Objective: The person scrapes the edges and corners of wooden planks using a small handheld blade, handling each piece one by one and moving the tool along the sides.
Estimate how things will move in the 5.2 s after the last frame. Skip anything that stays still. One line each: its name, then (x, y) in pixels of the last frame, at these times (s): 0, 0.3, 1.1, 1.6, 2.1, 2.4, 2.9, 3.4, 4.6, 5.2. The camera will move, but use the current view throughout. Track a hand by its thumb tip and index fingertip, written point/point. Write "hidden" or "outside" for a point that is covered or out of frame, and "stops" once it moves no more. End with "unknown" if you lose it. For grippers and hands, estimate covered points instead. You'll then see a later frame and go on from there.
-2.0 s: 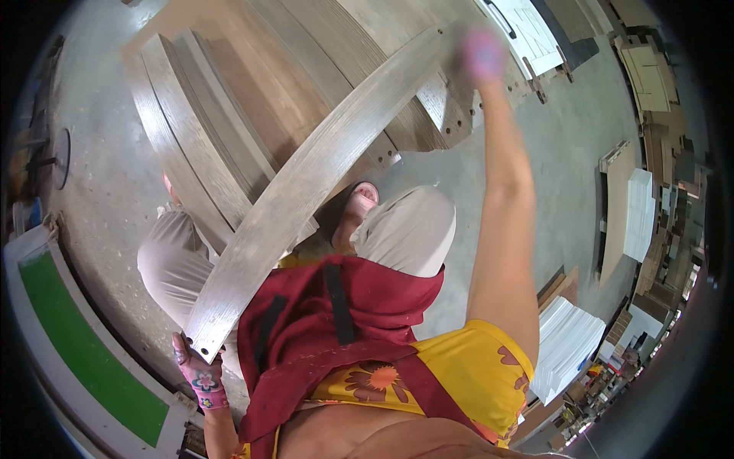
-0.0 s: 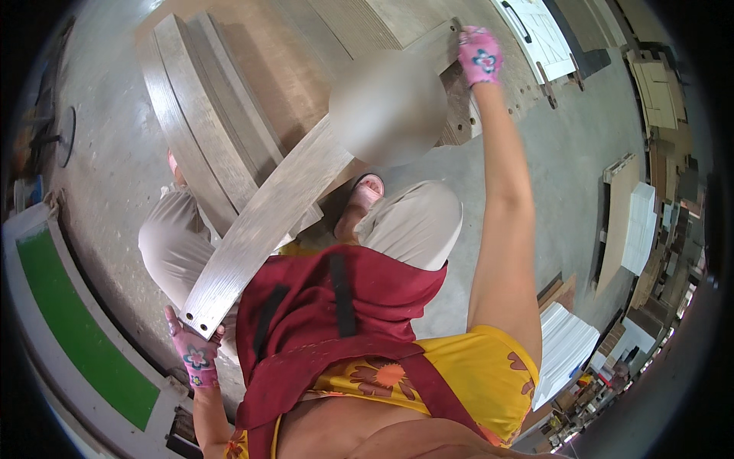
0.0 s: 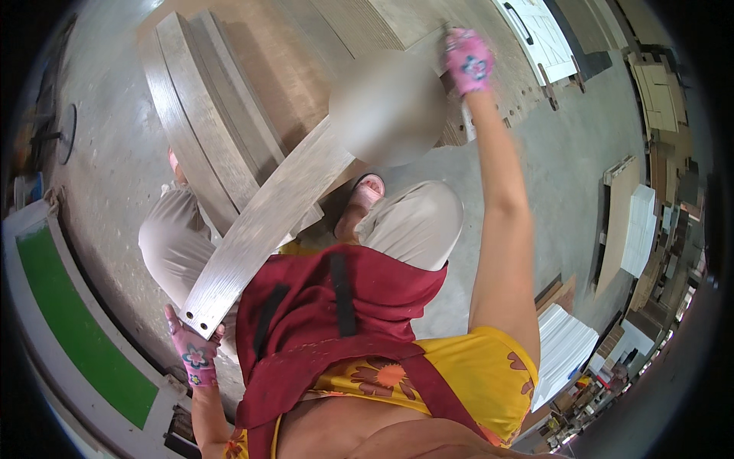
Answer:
small metal scraper blade: (447, 31) (286, 225) (299, 230) (483, 42) (277, 231) (251, 273) (218, 337) (501, 97) (240, 84) (266, 131)
long gray-brown wooden plank: (318, 161) (307, 171) (344, 158) (339, 161) (333, 187) (318, 210) (324, 211) (326, 211) (227, 102) (254, 155)
left hand: (166, 307)/(194, 297) (185, 314)/(212, 304) (209, 319)/(197, 293) (184, 317)/(194, 300) (183, 311)/(207, 300) (185, 319)/(215, 304) (185, 323)/(212, 308) (225, 326)/(223, 300) (305, 241)/(293, 217) (302, 245)/(303, 227)
right hand: (452, 37)/(451, 38) (314, 206)/(310, 198) (318, 239)/(314, 230) (497, 46)/(500, 45) (297, 245)/(292, 237) (282, 273)/(276, 263) (241, 340)/(234, 334) (500, 107)/(497, 102) (248, 92)/(248, 88) (274, 129)/(274, 124)

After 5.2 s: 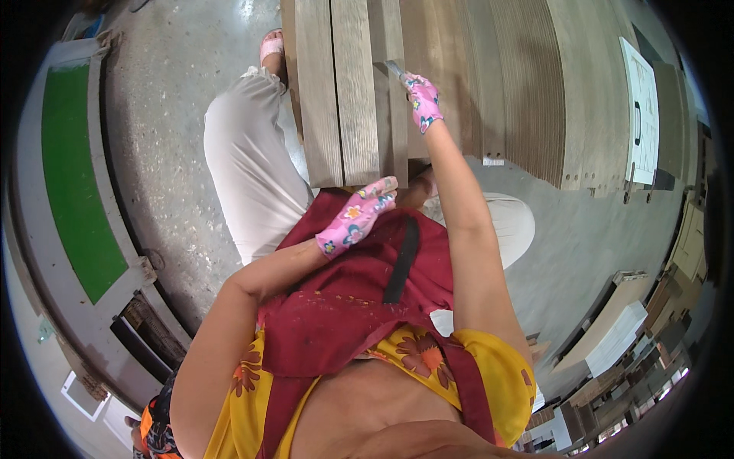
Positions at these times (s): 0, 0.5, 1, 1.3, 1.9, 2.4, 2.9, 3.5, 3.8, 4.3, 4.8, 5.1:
small metal scraper blade: (396, 71) (412, 86) (426, 157) (420, 151) (442, 92) (487, 112) (459, 107) (448, 99) (469, 139) (541, 204) (378, 272) (587, 169)
long gray-brown wooden plank: hidden hidden hidden hidden hidden (488, 81) (476, 68) (448, 67) (473, 90) (552, 183) (547, 196) (555, 208)
left hand: (390, 197)/(393, 180) (309, 159)/(307, 140) (311, 158)/(306, 137) (313, 161)/(308, 141) (411, 137)/(413, 122) (462, 158)/(464, 150) (463, 161)/(465, 148) (400, 218)/(403, 184) (388, 261)/(395, 221) (417, 299)/(433, 247) (358, 220)/(419, 215) (388, 213)/(452, 224)
right hand: (405, 74)/(405, 69) (417, 96)/(413, 95) (423, 161)/(415, 155) (422, 155)/(409, 154) (452, 123)/(448, 111) (488, 132)/(497, 141) (469, 125)/(468, 117) (450, 110)/(442, 106) (464, 155)/(462, 144) (531, 221)/(533, 214) (406, 286)/(407, 287) (584, 182)/(585, 177)

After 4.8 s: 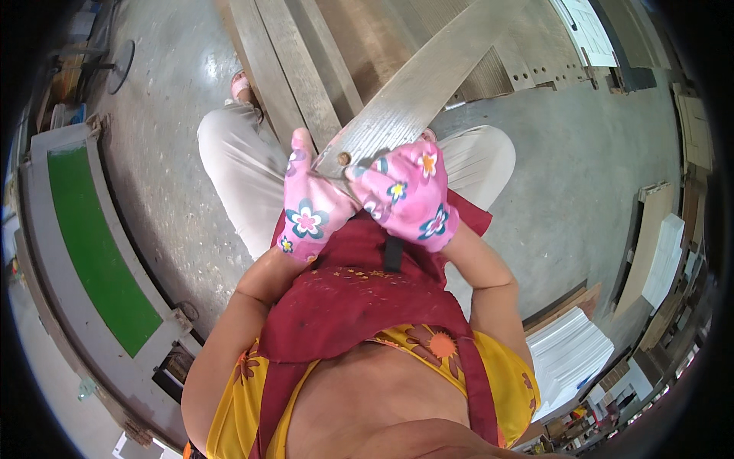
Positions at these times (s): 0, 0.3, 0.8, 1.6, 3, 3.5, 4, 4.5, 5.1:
small metal scraper blade: (338, 178) (505, 43) (470, 43) (330, 160) (503, 15) (457, 14) (541, 72) (355, 87) (546, 37)
long gray-brown wooden plank: (453, 57) (463, 57) (446, 65) (412, 85) (374, 86) (370, 88) (381, 105) (389, 82) (386, 95)
left hand: (304, 134)/(361, 124) (324, 119)/(385, 114) (312, 123)/(380, 121) (312, 214)/(316, 197) (195, 205)/(205, 197) (203, 201)/(212, 197) (219, 192)/(221, 181) (207, 197)/(186, 164) (187, 208)/(191, 193)
right hand: (373, 189)/(370, 184) (508, 53)/(510, 53) (471, 65)/(475, 61) (368, 167)/(369, 160) (509, 26)/(506, 24) (460, 27)/(458, 22) (540, 81)/(545, 77) (378, 115)/(371, 101) (553, 45)/(554, 44)

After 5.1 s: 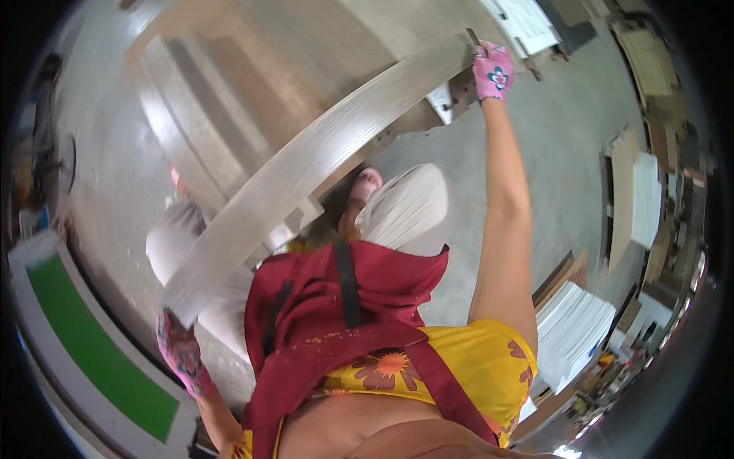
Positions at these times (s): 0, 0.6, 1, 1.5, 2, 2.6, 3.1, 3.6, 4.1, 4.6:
small metal scraper blade: (474, 40) (222, 254) (322, 180) (443, 108) (313, 139) (224, 101) (251, 123) (264, 130) (276, 104) (340, 64)
long gray-brown wooden plank: (315, 151) (277, 202) (287, 207) (281, 219) (268, 214) (215, 137) (240, 138) stops
left hand: (163, 325)/(162, 309) (153, 335)/(172, 314) (160, 333)/(195, 306) (173, 326)/(182, 299) (244, 354)/(232, 329) (292, 253)/(279, 227) (320, 237)/(316, 236) (328, 247)/(327, 246) (327, 211)/(333, 202) (376, 137)/(375, 134)
right hand: (483, 48)/(485, 45) (239, 270)/(243, 262) (256, 268)/(248, 262) (445, 127)/(442, 122) (322, 156)/(324, 143) (234, 107)/(234, 102) (261, 128)/(262, 121) (272, 137)/(272, 128) (294, 107)/(289, 102) (348, 82)/(347, 75)

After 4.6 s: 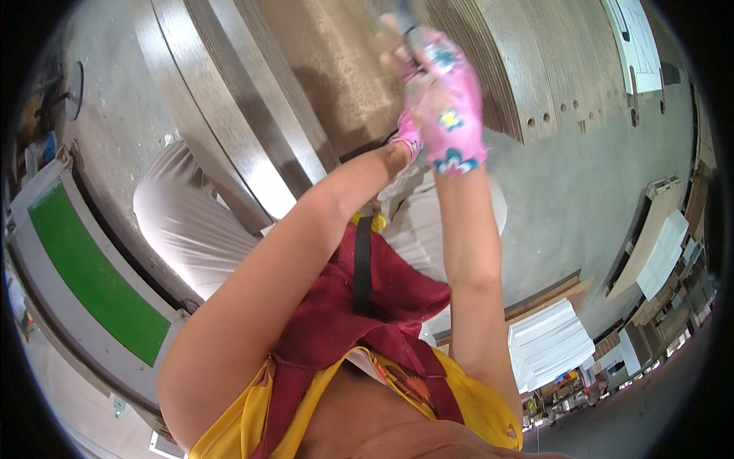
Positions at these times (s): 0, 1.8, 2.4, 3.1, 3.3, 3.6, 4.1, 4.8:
small metal scraper blade: (405, 17) (409, 120) (261, 314) (478, 71) (526, 25) (278, 239) (327, 159) (413, 48)
long gray-brown wooden plank: hidden (384, 136) (362, 204) (344, 204) (341, 204) (336, 160) (327, 127) (324, 112)
left hand: (428, 103)/(426, 98) (318, 323)/(324, 287) (209, 277)/(266, 259) (216, 281)/(263, 264) (247, 290)/(256, 275) (216, 311)/(221, 292) (197, 302)/(179, 282) (187, 295)/(171, 273)
right hand: (412, 47)/(412, 35) (423, 143)/(412, 127) (282, 317)/(283, 318) (346, 182)/(349, 176) (519, 53)/(519, 47) (310, 249)/(310, 243) (495, 41)/(493, 37) (445, 66)/(441, 53)

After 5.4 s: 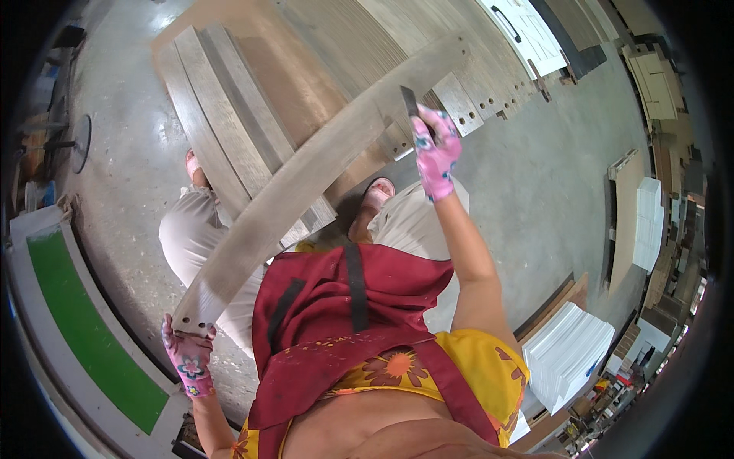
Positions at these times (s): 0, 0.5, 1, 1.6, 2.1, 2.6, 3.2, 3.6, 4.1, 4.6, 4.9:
small metal scraper blade: (411, 104) (380, 160) (499, 69) (484, 71) (374, 125) (387, 135) (403, 147) (299, 77) (258, 103) (269, 123) (316, 126)
long gray-brown wooden plank: (319, 158) (332, 177) (353, 157) (345, 167) (314, 205) (311, 216) (308, 230) (275, 175) (252, 135) (261, 149) (261, 149)
left hand: (166, 321)/(184, 308) (195, 325)/(190, 312) (191, 308)/(194, 303) (186, 305)/(191, 294) (174, 311)/(200, 293) (173, 316)/(211, 298) (217, 322)/(215, 303) (280, 333)/(274, 306) (310, 237)/(307, 219) (343, 246)/(338, 249) (339, 244)/(341, 236)
right hand: (417, 121)/(420, 110) (388, 186)/(386, 179) (497, 77)/(496, 75) (482, 86)/(481, 84) (378, 135)/(383, 137) (280, 274)/(273, 264) (408, 159)/(406, 155) (313, 92)/(310, 84) (268, 105)/(268, 101) (279, 122)/(278, 118) (323, 128)/(322, 127)

